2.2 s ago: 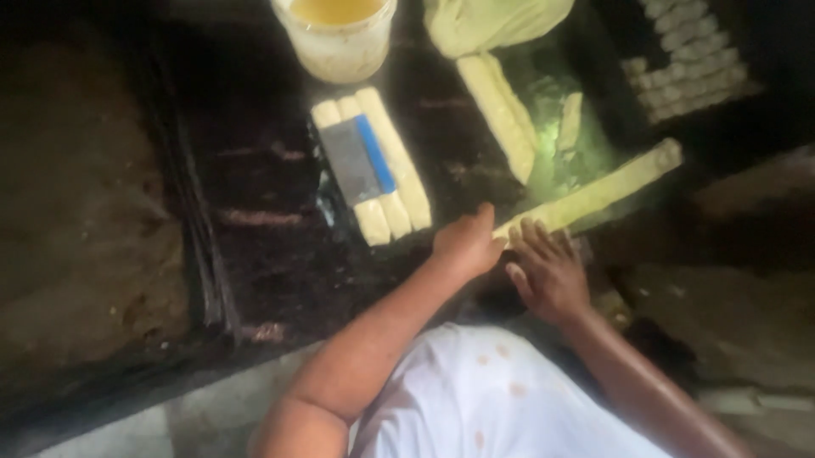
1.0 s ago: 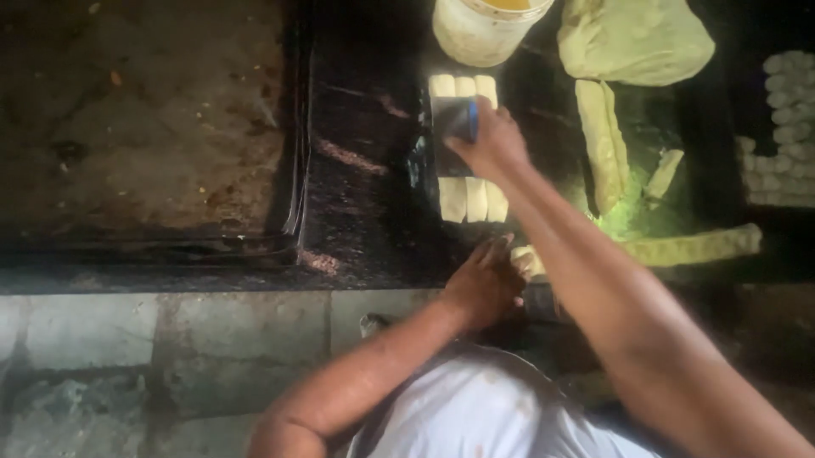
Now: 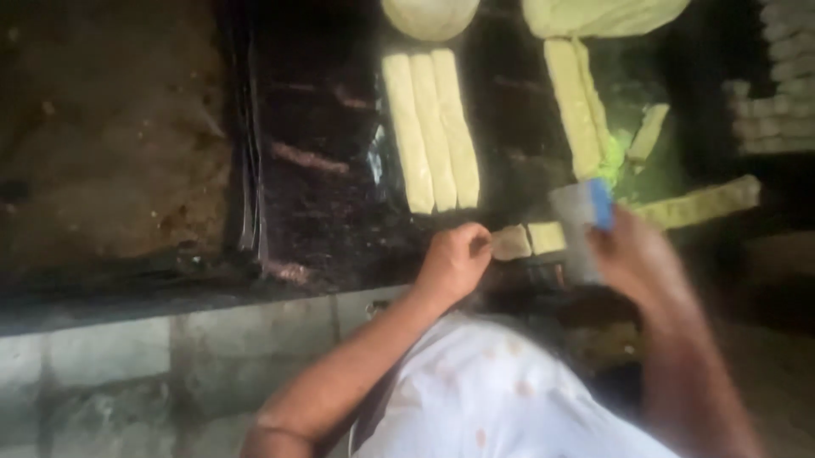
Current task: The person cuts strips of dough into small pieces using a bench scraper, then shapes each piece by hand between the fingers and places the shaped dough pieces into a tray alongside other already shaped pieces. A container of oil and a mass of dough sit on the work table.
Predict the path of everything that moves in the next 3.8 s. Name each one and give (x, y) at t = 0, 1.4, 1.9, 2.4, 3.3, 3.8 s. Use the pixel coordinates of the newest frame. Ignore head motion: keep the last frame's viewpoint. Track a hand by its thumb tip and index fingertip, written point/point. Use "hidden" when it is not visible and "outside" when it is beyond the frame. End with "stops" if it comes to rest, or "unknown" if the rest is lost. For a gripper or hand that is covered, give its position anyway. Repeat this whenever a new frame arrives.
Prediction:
bench scraper with blue handle: (582, 226) (759, 213) (643, 213) (477, 89) stops
small dough piece: (511, 243) (511, 243) (511, 243) (553, 250) (571, 220) (553, 210)
left hand: (488, 245)/(483, 241) (408, 250)/(403, 250) (414, 245)/(406, 239) (480, 250)/(470, 239) (523, 218)/(537, 213) (539, 236)/(528, 234)
right hand: (597, 214)/(579, 210) (723, 224)/(732, 222) (628, 213)/(629, 187) (520, 227)/(501, 193) (535, 254)/(542, 220) (543, 228)/(533, 211)

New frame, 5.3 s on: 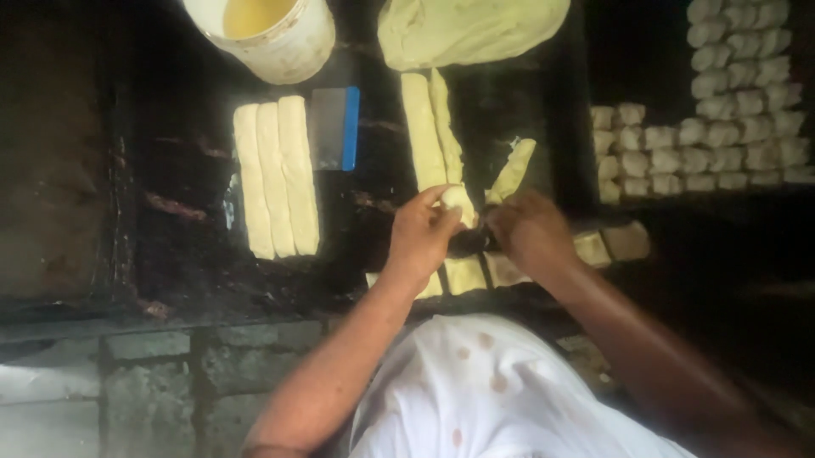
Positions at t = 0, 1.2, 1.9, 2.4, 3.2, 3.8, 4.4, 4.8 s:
small dough piece: (458, 204) (683, 90) (653, 110) hidden hidden hidden hidden hidden
small dough piece: (374, 280) (374, 280) (374, 280) (355, 281) (371, 253) (371, 257) (402, 258) (433, 242)
left hand: (461, 210)/(463, 190) (444, 234)/(449, 210) (375, 247)/(379, 234) (350, 257)/(345, 241) (386, 259)/(380, 238) (400, 258)/(415, 245) (395, 269)/(389, 263) (436, 250)/(449, 228)
right hand: (496, 228)/(492, 221) (703, 88)/(708, 78) (660, 111)/(657, 100) (672, 93)/(673, 76) (448, 269)/(441, 257) (402, 260)/(396, 252) (434, 259)/(434, 243) (451, 277)/(448, 249)

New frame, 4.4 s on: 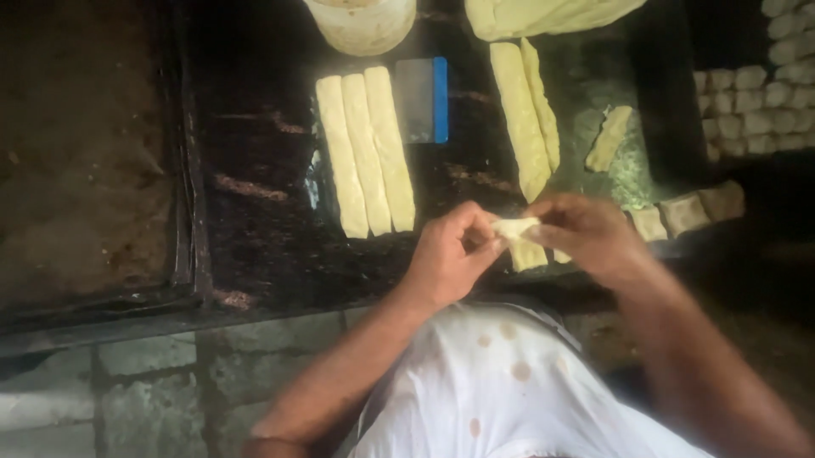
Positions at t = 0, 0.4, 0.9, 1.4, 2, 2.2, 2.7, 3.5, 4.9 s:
small dough piece: (514, 228) (531, 214) (573, 211) (718, 75) (728, 40) (735, 77) (735, 82) hidden hidden
small dough piece: (527, 254) (527, 254) (527, 254) (527, 254) (527, 254) (527, 254) (541, 225) (482, 222) (484, 233)
left hand: (507, 239)/(498, 234) (531, 222)/(539, 201) (551, 224)/(532, 170) (507, 211)/(512, 203) (491, 223)/(493, 215) (482, 224)/(483, 217) (491, 217)/(486, 203) (473, 233)/(459, 223) (474, 226)/(474, 209)
right hand: (526, 232)/(520, 217) (543, 250)/(548, 220) (592, 211)/(586, 193) (792, 95)/(786, 95) (720, 53)/(724, 45) (722, 70)/(725, 66) (747, 84)/(751, 80) (582, 167)/(577, 161) (512, 247)/(504, 230)

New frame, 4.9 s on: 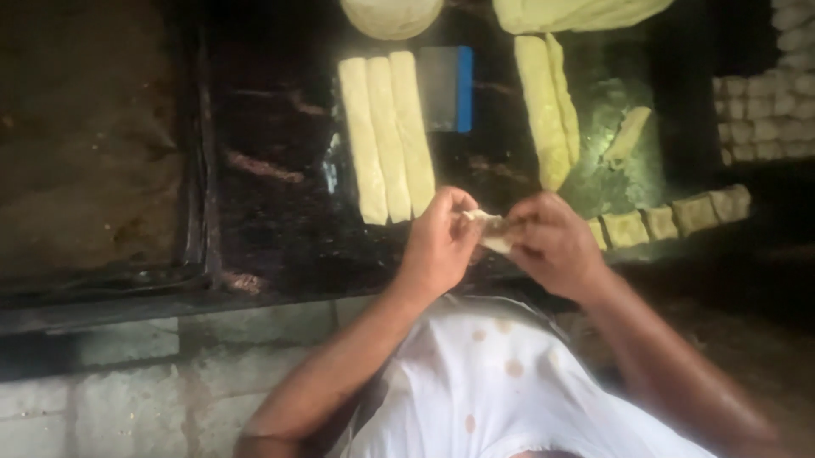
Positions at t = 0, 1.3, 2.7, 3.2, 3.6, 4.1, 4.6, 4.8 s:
small dough piece: (489, 230) (608, 154) (736, 104) (643, 86) (695, 83) stops
small dough piece: (576, 236) (576, 236) (576, 236) (576, 236) (565, 238) (576, 236) (533, 226) (548, 221)
left hand: (477, 223)/(478, 206) (544, 179)/(543, 146) (576, 216)/(568, 163) (491, 236)/(486, 219) (527, 241)/(518, 219) (535, 245)/(512, 176) (519, 227)/(520, 212) (530, 245)/(519, 240)
right hand: (513, 247)/(506, 228) (580, 177)/(584, 167) (688, 109)/(686, 104) (622, 78)/(619, 72) (674, 63)/(661, 52) (545, 237)/(530, 216) (541, 245)/(536, 228) (541, 223)/(532, 204)

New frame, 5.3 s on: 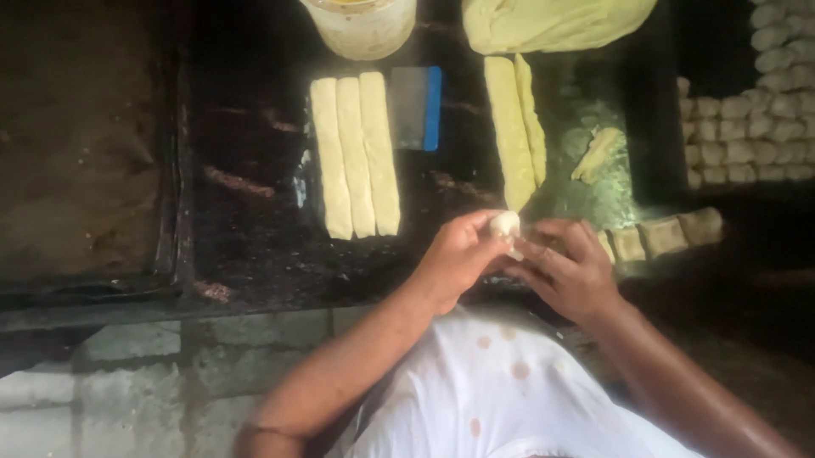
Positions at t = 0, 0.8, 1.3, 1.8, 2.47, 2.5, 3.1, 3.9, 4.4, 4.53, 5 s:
small dough piece: (506, 229) (503, 196) (563, 197) (587, 218) (627, 71) (625, 68) (650, 69) stops
small dough piece: (590, 256) (590, 256) (590, 256) (590, 256) (590, 256) (590, 256) (590, 256) (491, 214) (511, 213) (506, 211) (498, 226)
short ragged dough scrap: (597, 153) (597, 153) (597, 153) (597, 153) (597, 153) (597, 153) (597, 153) (575, 146) (576, 153) stops
left hand: (511, 234)/(524, 222) (501, 201)/(495, 181) (549, 210)/(556, 192) (561, 227)/(535, 176) (484, 238)/(486, 224) (484, 239)/(485, 226) (526, 244)/(518, 226) (475, 225)/(461, 223) (500, 233)/(496, 205) (513, 231)/(503, 207) (490, 209)/(502, 211)
right hand: (518, 265)/(520, 240) (553, 228)/(544, 223) (565, 241)/(576, 214) (597, 210)/(590, 196) (639, 68)/(639, 51) (637, 70)/(635, 52) (685, 67)/(675, 36) (554, 182)/(549, 174) (525, 230)/(517, 216) (521, 215)/(521, 192) (499, 255)/(498, 225)

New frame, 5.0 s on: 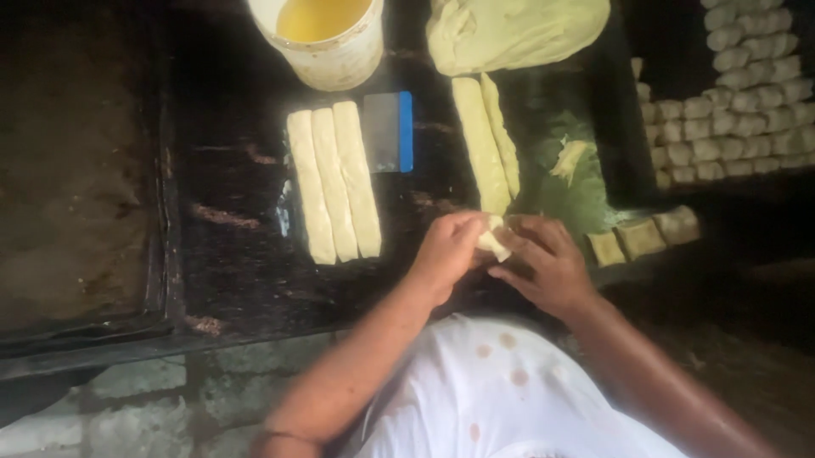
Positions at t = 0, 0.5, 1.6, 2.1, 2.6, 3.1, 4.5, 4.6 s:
small dough piece: (493, 239) (554, 233) (722, 18) (612, 45) (616, 50) (658, 42) hidden hidden
small dough piece: (606, 248) (606, 248) (606, 248) (606, 248) (606, 248) (606, 248) (543, 291) (550, 276)
short ragged dough scrap: (569, 159) (569, 159) (569, 159) (569, 159) (569, 159) (569, 159) (527, 210) (529, 208)
left hand: (486, 221)/(499, 222) (538, 246)/(534, 245) (537, 229)/(530, 190) (471, 260)/(469, 241) (481, 259)/(478, 246) (511, 254)/(507, 243) (527, 204)/(529, 196) (527, 206)/(528, 199)
right hand: (499, 265)/(496, 236) (551, 232)/(541, 218) (745, 6)/(733, 3) (620, 42)/(616, 30) (611, 43)/(613, 33) (612, 226)/(600, 208) (528, 293)/(526, 293) (562, 268)/(544, 261)

